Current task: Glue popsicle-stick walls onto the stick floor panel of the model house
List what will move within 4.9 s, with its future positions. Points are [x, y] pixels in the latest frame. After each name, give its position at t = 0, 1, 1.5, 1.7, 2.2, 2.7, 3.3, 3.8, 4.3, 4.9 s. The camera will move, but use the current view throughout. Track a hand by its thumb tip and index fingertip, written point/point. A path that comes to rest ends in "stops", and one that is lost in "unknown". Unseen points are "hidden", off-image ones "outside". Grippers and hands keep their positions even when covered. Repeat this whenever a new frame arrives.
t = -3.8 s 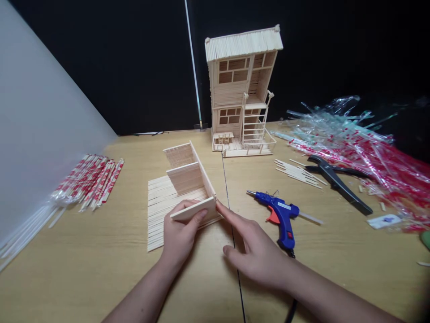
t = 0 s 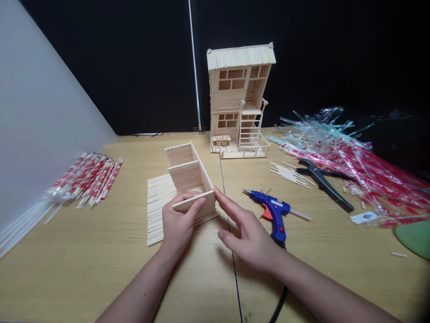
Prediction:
wooden stick floor panel with walls: [182, 188] [184, 188] [184, 188] [184, 187] [183, 188] [183, 185] [184, 191] [176, 207] [176, 219] [177, 220]
left hand: [205, 198]/[201, 198] [206, 197]/[201, 199] [205, 198]/[201, 199] [205, 198]/[201, 199] [206, 197]/[200, 198] [170, 198]/[177, 182] [160, 179]/[160, 175] [143, 212]/[137, 206] [152, 262]/[147, 264] [115, 231]/[119, 225]

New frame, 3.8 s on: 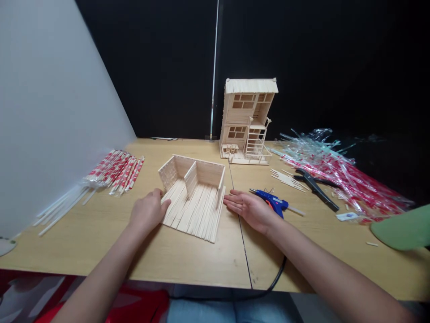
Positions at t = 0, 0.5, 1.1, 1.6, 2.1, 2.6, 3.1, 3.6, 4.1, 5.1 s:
wooden stick floor panel with walls: [193, 199] [197, 205] [198, 206] [205, 208] [213, 209] [226, 213] [223, 212] stops
blue hot glue gun: [275, 204] [275, 204] [275, 204] [276, 203] [304, 192] [262, 169] [243, 170] [236, 173] [236, 175] [233, 180]
left hand: [168, 199]/[162, 195] [181, 234]/[176, 237] [152, 209]/[151, 206] unknown
right hand: [232, 198]/[231, 191] [230, 190]/[227, 180] [256, 197]/[261, 206] [275, 217]/[282, 222] [295, 213]/[295, 209] [255, 178]/[250, 180] [237, 177]/[236, 181] [231, 178]/[234, 185] [231, 180]/[231, 178] [230, 184]/[231, 185]

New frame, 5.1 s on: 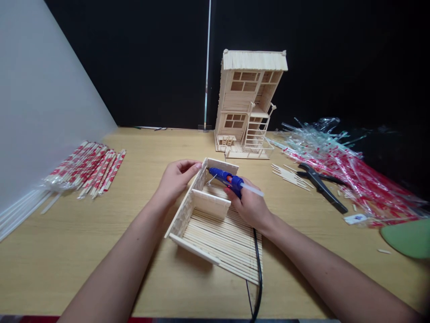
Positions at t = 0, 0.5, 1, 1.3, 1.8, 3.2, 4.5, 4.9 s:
blue hot glue gun: [230, 180] [229, 181] [228, 184] [227, 184] [227, 185] [223, 185] [303, 201] [291, 202]
right hand: [226, 187]/[227, 187] [225, 189]/[228, 189] [225, 191]/[227, 191] [225, 192]/[225, 190] [224, 191]/[225, 191] [221, 192]/[224, 193] [295, 198]/[296, 217] [279, 196]/[297, 211]

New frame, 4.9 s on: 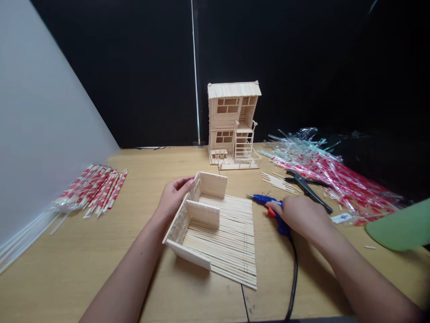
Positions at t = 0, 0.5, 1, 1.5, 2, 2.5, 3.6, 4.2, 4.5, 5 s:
left hand: [199, 179]/[198, 179] [199, 179]/[198, 177] [200, 180]/[200, 177] [199, 180]/[202, 178] [200, 180]/[202, 177] [200, 180]/[202, 177] [200, 178]/[204, 187] stops
right hand: [268, 201]/[285, 214] [211, 179]/[206, 174] [210, 176]/[204, 177] [210, 176]/[204, 177] [210, 176]/[204, 177] [210, 176]/[204, 177] [215, 185]/[215, 186] stops

